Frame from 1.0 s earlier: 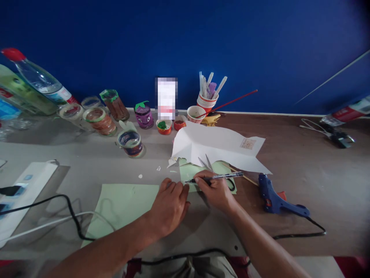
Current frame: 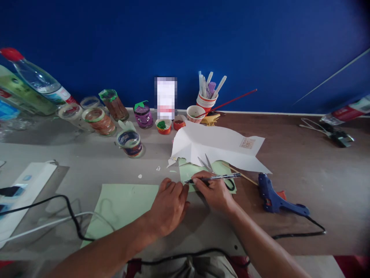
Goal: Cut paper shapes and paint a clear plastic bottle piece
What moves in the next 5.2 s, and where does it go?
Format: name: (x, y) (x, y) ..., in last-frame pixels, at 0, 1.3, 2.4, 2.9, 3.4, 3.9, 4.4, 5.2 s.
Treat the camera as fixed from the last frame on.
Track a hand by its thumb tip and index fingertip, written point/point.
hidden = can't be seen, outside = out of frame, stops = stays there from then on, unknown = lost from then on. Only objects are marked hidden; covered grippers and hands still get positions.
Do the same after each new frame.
black and clear pen: (213, 178) (224, 186) (221, 187) (224, 189) (221, 185) (200, 192) (205, 194) (197, 192)
small white paper cutout with pen mark: hidden (187, 181) (166, 162) (155, 160) stops
left hand: (185, 200)/(188, 186) (183, 192)/(190, 187) (165, 170)/(169, 164) (152, 163)/(157, 158) (169, 177)/(176, 171) (174, 185)/(185, 181) (172, 183)/(182, 182) (161, 173)/(171, 170)
right hand: (196, 179)/(191, 183) (208, 172)/(203, 165) (203, 177)/(200, 167) (204, 176)/(201, 167) (205, 174)/(203, 163) (194, 190)/(186, 172) (194, 185)/(188, 174) (193, 180)/(185, 167)

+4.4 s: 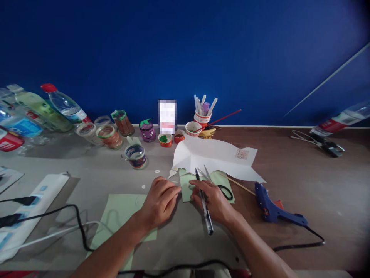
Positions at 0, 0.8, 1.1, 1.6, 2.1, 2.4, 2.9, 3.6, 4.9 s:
black and clear pen: (203, 202) (197, 198) (213, 210) (192, 221) (184, 224) stops
left hand: (174, 192)/(183, 190) (164, 182)/(172, 179) (153, 175)/(160, 171) (143, 169)/(149, 166) (125, 164)/(131, 160) (122, 159)/(115, 152) (145, 161)/(124, 150) (133, 158)/(116, 149) (128, 158)/(133, 155)
right hand: (194, 194)/(188, 183) (193, 189)/(185, 177) (198, 191)/(193, 186) (199, 213)/(184, 203) (193, 215)/(184, 211) (192, 216)/(185, 213) (193, 213)/(183, 210) (187, 220)/(180, 211) (183, 208)/(175, 201)

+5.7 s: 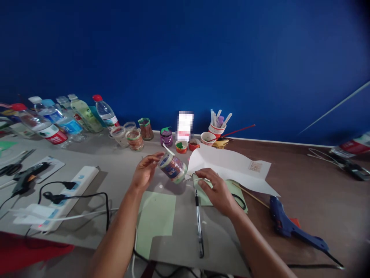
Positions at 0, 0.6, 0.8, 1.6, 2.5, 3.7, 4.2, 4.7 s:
purple painted bottle piece with paper ears: (173, 167) (180, 177) (180, 177) (184, 177) (189, 172) (171, 167) (172, 170) (173, 172)
left hand: (158, 162)/(157, 160) (164, 167)/(163, 167) (164, 168)/(164, 167) (168, 169)/(168, 169) (166, 166)/(168, 163) (159, 159)/(157, 157) (161, 160)/(160, 159) (163, 161)/(162, 161)
right hand: (199, 180)/(194, 175) (198, 186)/(188, 177) (199, 185)/(188, 179) (200, 181)/(195, 188) (198, 179)/(196, 179) (204, 188)/(198, 188) (202, 209)/(196, 213) (199, 200)/(197, 206)

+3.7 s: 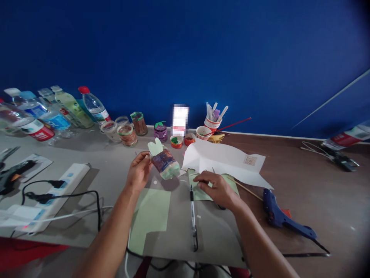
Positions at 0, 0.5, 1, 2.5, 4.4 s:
black and clear pen: (193, 218) (192, 219) (188, 214) (206, 178) (218, 104)
purple painted bottle piece with paper ears: (165, 163) (166, 165) (167, 167) (156, 159) (157, 160)
left hand: (151, 155)/(150, 153) (154, 156)/(153, 155) (156, 157)/(155, 156) (142, 154)/(143, 153) (145, 155)/(148, 154)
right hand: (199, 184)/(192, 183) (197, 204)/(191, 208) (193, 195)/(191, 201) (209, 179)/(198, 168) (213, 108)/(213, 108)

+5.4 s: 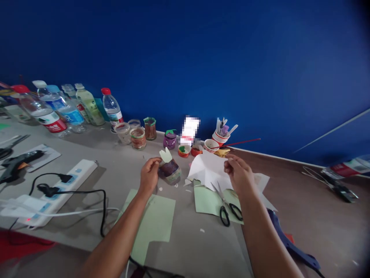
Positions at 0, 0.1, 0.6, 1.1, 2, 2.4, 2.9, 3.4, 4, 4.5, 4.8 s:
purple painted bottle piece with paper ears: (169, 170) (169, 170) (165, 164) (161, 161) (162, 161) (161, 161) (156, 163) stops
left hand: (158, 162)/(161, 161) (158, 162)/(161, 161) (154, 158)/(155, 158) (151, 157)/(153, 158) (153, 159)/(156, 159) (153, 160)/(159, 158) (154, 160)/(154, 156) (154, 160)/(156, 161) (157, 162)/(158, 158) (157, 162)/(158, 155) (167, 173)/(169, 166)
right hand: (228, 157)/(227, 157) (221, 165)/(220, 163) (209, 180)/(204, 179) (205, 183)/(198, 183) (201, 185)/(196, 185) (201, 185)/(196, 184) (201, 185)/(197, 184) (204, 186)/(198, 182) (205, 186)/(198, 181) (208, 183)/(201, 181) (209, 181)/(202, 180)

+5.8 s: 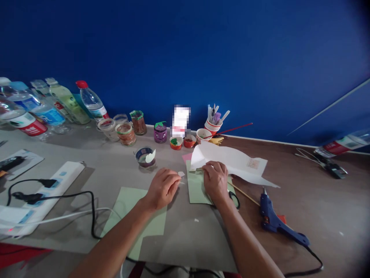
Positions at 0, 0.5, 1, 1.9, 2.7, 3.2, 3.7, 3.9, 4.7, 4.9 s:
purple painted bottle piece with paper ears: (145, 158) (145, 158) (145, 158) (145, 158) (145, 158) (145, 158) (143, 160) (141, 157) (119, 116) (117, 116)
right hand: (206, 171)/(200, 170) (202, 172)/(198, 172) (201, 170)/(197, 165) (175, 142)/(170, 144) (164, 146)/(155, 147) (157, 148)/(146, 148) (156, 151)/(148, 156) (152, 151)/(147, 156) (134, 111)/(127, 114) (131, 112)/(124, 114)

